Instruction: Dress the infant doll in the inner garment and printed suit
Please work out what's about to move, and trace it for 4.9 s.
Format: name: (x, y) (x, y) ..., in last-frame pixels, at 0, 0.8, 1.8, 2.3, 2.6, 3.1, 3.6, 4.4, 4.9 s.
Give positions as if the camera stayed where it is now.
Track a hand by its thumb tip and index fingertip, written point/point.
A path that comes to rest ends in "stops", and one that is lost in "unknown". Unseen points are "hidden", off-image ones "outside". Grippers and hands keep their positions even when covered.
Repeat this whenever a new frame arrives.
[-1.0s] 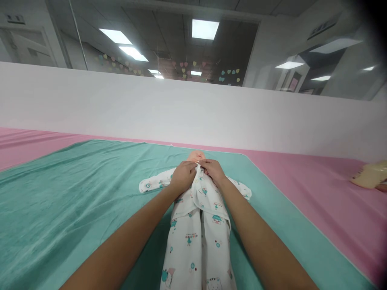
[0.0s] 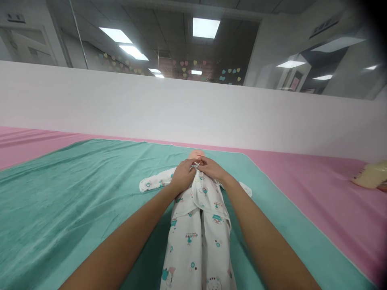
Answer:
right hand: (200, 168)/(197, 166) (200, 168)/(198, 164) (201, 166)/(207, 168) (201, 166)/(204, 169) (201, 167)/(202, 168) (201, 166)/(203, 169) (201, 167)/(202, 169) (200, 167)/(199, 165) (198, 165)/(197, 165)

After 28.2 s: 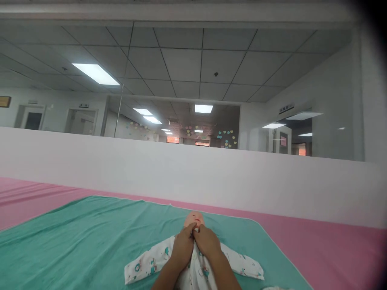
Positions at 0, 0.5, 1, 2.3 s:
white printed baby top: (197, 266) (197, 277) (199, 273) (199, 271)
right hand: (196, 229)/(198, 233) (199, 227)/(199, 233) (204, 228)/(203, 235) (201, 231)/(201, 231)

